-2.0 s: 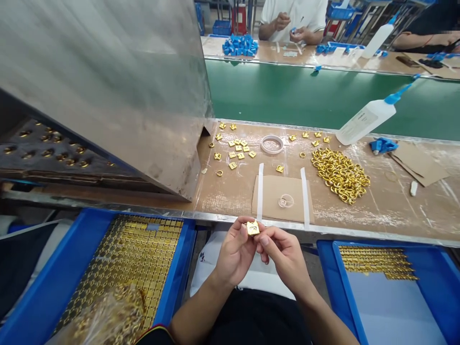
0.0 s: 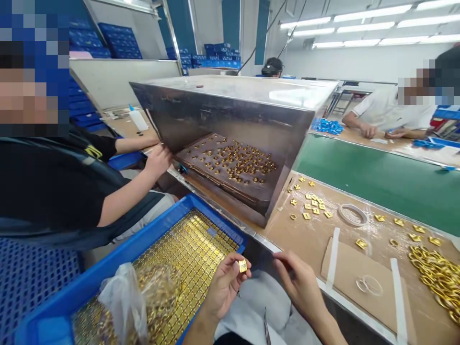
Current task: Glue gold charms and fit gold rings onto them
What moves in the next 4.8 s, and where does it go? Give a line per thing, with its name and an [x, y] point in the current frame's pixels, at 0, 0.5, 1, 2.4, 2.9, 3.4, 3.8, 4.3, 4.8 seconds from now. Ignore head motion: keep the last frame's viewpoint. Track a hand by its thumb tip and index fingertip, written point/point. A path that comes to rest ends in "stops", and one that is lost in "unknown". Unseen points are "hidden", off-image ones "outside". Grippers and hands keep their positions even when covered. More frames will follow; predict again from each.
square gold charm: [243, 265] [210, 281] [215, 270] [325, 267] [319, 267] [319, 269] [321, 266] [319, 269] [311, 269]
gold ring: hidden hidden hidden [346, 275] [333, 270] [326, 271] [324, 269] [321, 269] [314, 271]
left hand: [241, 263]/[242, 260] [208, 279]/[213, 273] [209, 268]/[215, 258] [329, 272]/[323, 261] [323, 270]/[317, 262] [322, 274]/[316, 263] [322, 272]/[317, 260] [323, 276]/[319, 265] [318, 272]/[308, 268]
right hand: [276, 258]/[271, 256] [225, 182]/[230, 180] unknown

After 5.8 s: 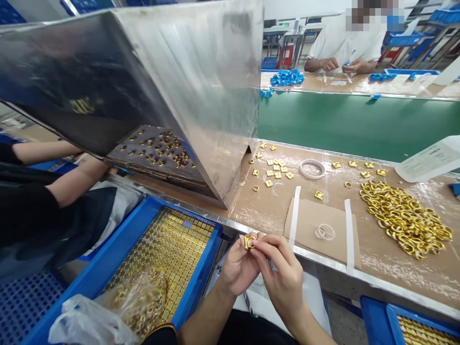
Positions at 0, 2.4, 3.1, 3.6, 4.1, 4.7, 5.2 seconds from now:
square gold charm: [247, 242] [249, 250] [255, 253] [258, 254] [254, 251] [255, 246] [254, 242]
gold ring: [252, 240] [251, 247] [259, 249] [262, 252] [257, 249] [258, 244] [257, 240]
left hand: [247, 235]/[250, 246] [241, 246]/[249, 253] [255, 254]/[254, 257] [256, 256]/[258, 260] [249, 247]/[256, 254] [251, 241]/[260, 243] [250, 238]/[259, 238]
right hand: [258, 248]/[251, 244] [257, 252]/[250, 252] [261, 259]/[255, 249] [265, 254]/[258, 252] [262, 255]/[253, 252] [256, 255]/[254, 244] [263, 256]/[258, 240]

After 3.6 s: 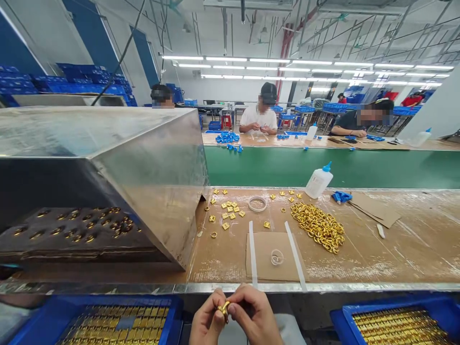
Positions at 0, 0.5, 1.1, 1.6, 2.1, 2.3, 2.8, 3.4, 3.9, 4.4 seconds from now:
square gold charm: [222, 311] [217, 310] [219, 303] [216, 297] [217, 300] [218, 305] [213, 322] [214, 313] [213, 322] [218, 316]
gold ring: [226, 307] [220, 305] [222, 299] [218, 293] [220, 297] [222, 301] [218, 320] [217, 314] [217, 321] [221, 313]
left hand: [218, 313]/[224, 320] [211, 307]/[222, 314] [213, 299]/[224, 298] [211, 294]/[222, 291] [211, 295]/[223, 298] [211, 297]/[224, 301] [208, 318]/[223, 319] [211, 312]/[220, 312] stops
right hand: [227, 307]/[224, 310] [224, 309]/[218, 312] [220, 314]/[217, 302] [225, 309]/[219, 293] [226, 316]/[219, 304] [225, 312]/[224, 289] [215, 331]/[209, 316] [219, 323]/[208, 311] [218, 322]/[206, 315] [222, 318]/[215, 307]

